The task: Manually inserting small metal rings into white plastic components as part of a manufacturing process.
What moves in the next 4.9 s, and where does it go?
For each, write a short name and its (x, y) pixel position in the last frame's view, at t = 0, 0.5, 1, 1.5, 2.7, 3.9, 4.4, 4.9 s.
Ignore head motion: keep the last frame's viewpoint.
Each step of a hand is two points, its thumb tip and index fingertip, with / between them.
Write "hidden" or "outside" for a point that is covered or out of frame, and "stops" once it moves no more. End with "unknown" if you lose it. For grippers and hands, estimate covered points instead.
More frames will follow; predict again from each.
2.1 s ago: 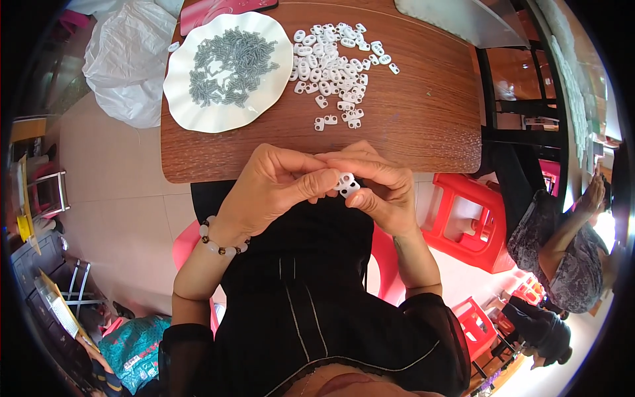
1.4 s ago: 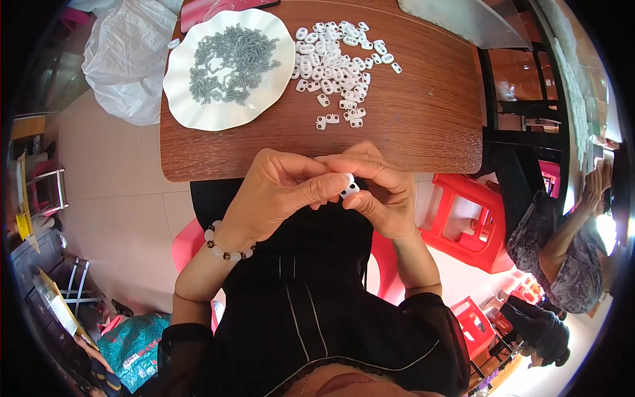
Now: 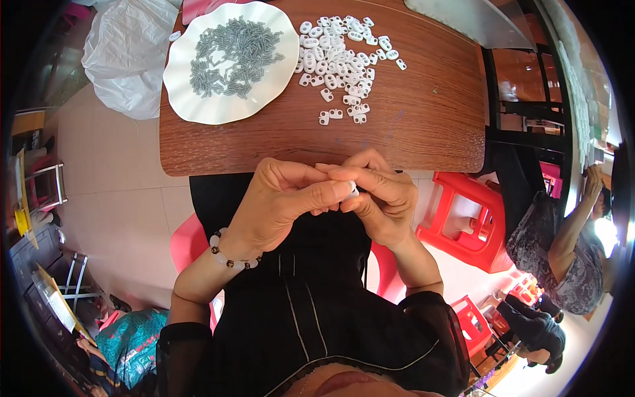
white plastic cord lock: (352, 190) (356, 190) (350, 186) (355, 189) (355, 173) (357, 178) (361, 185) (368, 185)
left hand: (341, 187)/(346, 189) (341, 188)/(350, 190) (337, 184)/(345, 185) (342, 188)/(351, 190) (338, 168)/(350, 178) (347, 179)/(354, 180) (350, 185)/(358, 185) (355, 185)/(364, 190)
right hand: (345, 206)/(333, 170) (346, 202)/(336, 170) (338, 200)/(329, 168) (351, 201)/(327, 172) (366, 186)/(331, 154) (365, 193)/(333, 159) (362, 200)/(337, 171) (366, 203)/(342, 171)

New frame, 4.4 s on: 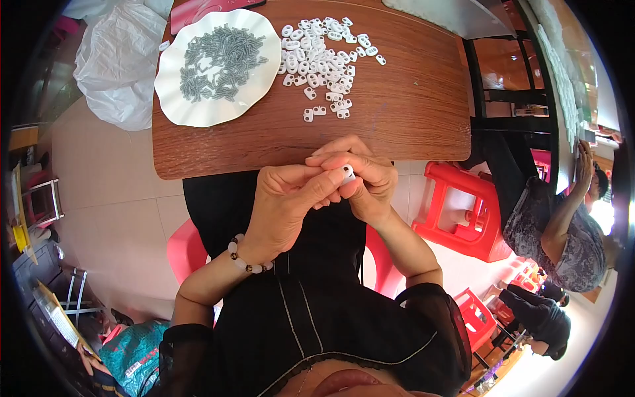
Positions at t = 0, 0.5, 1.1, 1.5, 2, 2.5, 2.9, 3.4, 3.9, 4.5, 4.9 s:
white plastic cord lock: (346, 175) (353, 174) (347, 167) (354, 175) (354, 173) (350, 150) (354, 140) (358, 133) stops
left hand: (335, 175)/(343, 175) (340, 174)/(350, 180) (335, 169)/(344, 175) (342, 177)/(349, 184) (339, 176)/(348, 190) (337, 148)/(350, 152) (345, 143)/(354, 141) (347, 132)/(357, 137) (349, 125)/(358, 142) (349, 126)/(360, 139) (349, 124)/(360, 133)
right hand: (348, 188)/(322, 163) (351, 191)/(327, 162) (356, 182)/(321, 154) (357, 188)/(323, 165) (356, 188)/(328, 166) (366, 162)/(326, 134) (363, 148)/(331, 121) (376, 138)/(338, 112) (374, 137)/(345, 106) stops

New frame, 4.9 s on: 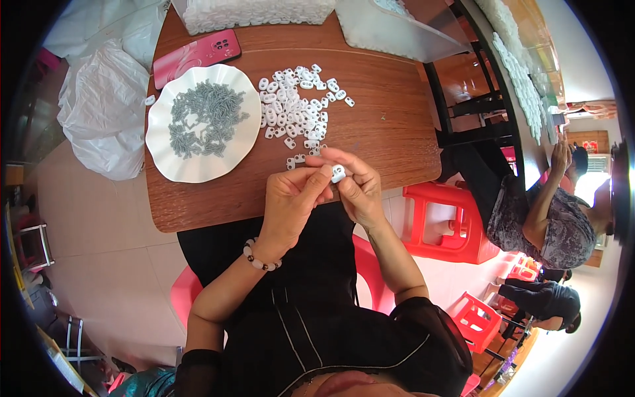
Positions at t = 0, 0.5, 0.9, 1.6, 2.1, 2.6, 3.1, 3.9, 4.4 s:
white plastic cord lock: (337, 173) (432, 29) hidden hidden hidden hidden hidden hidden hidden
white oval cord lock housing: (340, 94) (340, 94) (340, 94) (342, 98) (326, 157) (324, 162) (316, 167) (252, 152) (206, 136)
white two-hole cord lock plunger: (349, 101) (349, 101) (349, 101) (349, 101) (349, 101) (349, 101) (350, 102) (350, 110) (321, 132)
left hand: (328, 169)/(339, 175) (306, 162)/(299, 189) (312, 165)/(299, 189) (311, 162)/(311, 180) (311, 158)/(324, 157) (315, 160)/(323, 164) (305, 157)/(313, 163) (247, 144)/(260, 138) (213, 139)/(209, 134)
right hand: (347, 179)/(324, 155) (430, 32)/(428, 20) (419, 21)/(419, 19) (345, 103)/(350, 94) (322, 165)/(336, 157) (319, 175)/(333, 165) (349, 107)/(359, 99) (357, 107)/(350, 101) (317, 135)/(316, 130)

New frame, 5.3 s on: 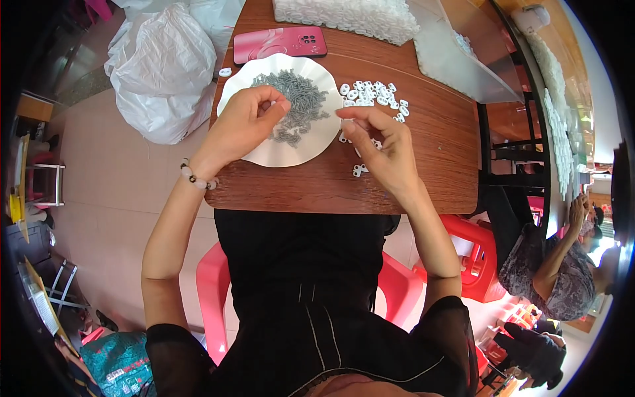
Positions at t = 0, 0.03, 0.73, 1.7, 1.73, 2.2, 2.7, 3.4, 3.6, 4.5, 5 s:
white oval cord lock housing: hidden hidden hidden (323, 172) (323, 172) (324, 174) (324, 174) (322, 174) (326, 174) (343, 176) (345, 179)
white two-hole cord lock plunger: (348, 120) (344, 120) hidden (354, 180) (354, 181) (352, 185) (350, 185) (349, 182) (354, 177) (372, 183) (367, 190)
small metal spring: hidden hidden hidden (345, 180) (346, 181) hidden hidden hidden (345, 176) (362, 180) (356, 186)
left hand: (291, 107)/(286, 113) (294, 107)/(289, 113) (319, 138)/(322, 151) (340, 178)/(336, 180) (340, 179)/(336, 180) (341, 180)/(337, 181) (341, 179)/(338, 181) (339, 178)/(338, 180) (338, 174)/(341, 177) (335, 173)/(348, 167) (334, 175)/(345, 171)
right hand: (349, 126)/(344, 120) (345, 124)/(340, 118) (332, 148)/(335, 143) (357, 182)/(357, 172) (356, 183)/(357, 172) (355, 187)/(356, 175) (354, 186)/(353, 175) (353, 185)/(352, 175) (359, 179)/(359, 171) (376, 184)/(375, 177) (371, 188)/(369, 187)

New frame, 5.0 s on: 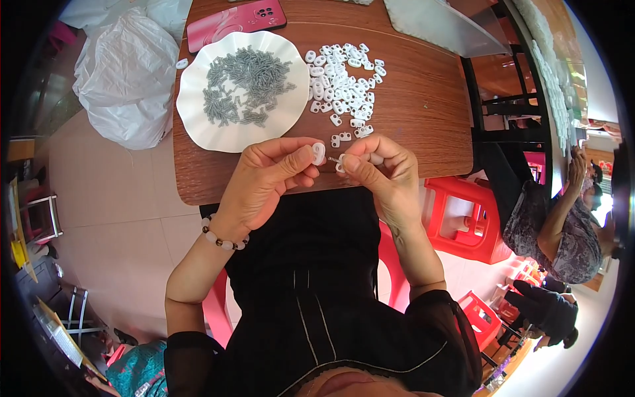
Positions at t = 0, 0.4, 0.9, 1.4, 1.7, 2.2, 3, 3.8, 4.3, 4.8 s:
left hand: (305, 151)/(318, 145) (304, 153)/(318, 148) (306, 153)/(319, 147) (307, 153)/(317, 146) (308, 153)/(318, 146) (310, 155)/(319, 146) (318, 156)/(325, 159) (320, 161)/(323, 162) stops
right hand: (349, 160)/(348, 158) (343, 164)/(346, 159) (344, 162)/(346, 158) (342, 163)/(346, 161) (342, 163)/(345, 161) (341, 163)/(345, 159) (346, 160)/(346, 153) (337, 165)/(339, 158) stops

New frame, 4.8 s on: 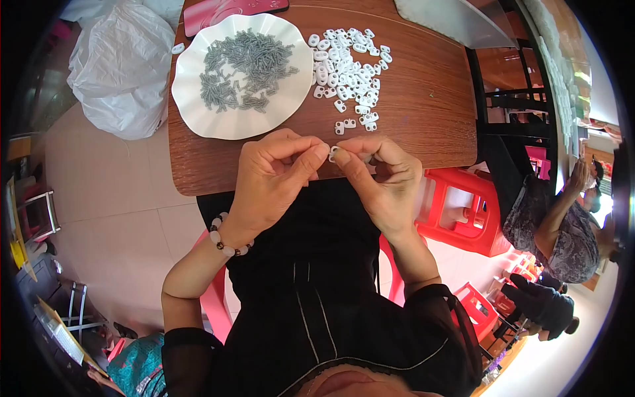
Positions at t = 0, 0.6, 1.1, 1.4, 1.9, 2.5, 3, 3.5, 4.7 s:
white oval cord lock housing: hidden (314, 143) (317, 141) (319, 143) (321, 142) (324, 143) (332, 160) (337, 179) (341, 191)
white two-hole cord lock plunger: (334, 154) (345, 148) (340, 150) (339, 149) (340, 148) (337, 148) (337, 167) (340, 187) (341, 199)
left hand: (324, 151)/(328, 148) (308, 139)/(324, 135) (308, 141)/(323, 136) (310, 143)/(324, 134) (311, 145)/(323, 135) (316, 147)/(324, 136) (323, 161)/(334, 156) (327, 176)/(336, 179) (334, 189)/(335, 201)
right hand: (341, 156)/(342, 150) (352, 150)/(353, 144) (348, 151)/(350, 144) (346, 152)/(348, 145) (346, 150)/(350, 144) (344, 150)/(347, 144) (333, 176)/(341, 149) (337, 207)/(324, 163) (329, 214)/(323, 172)

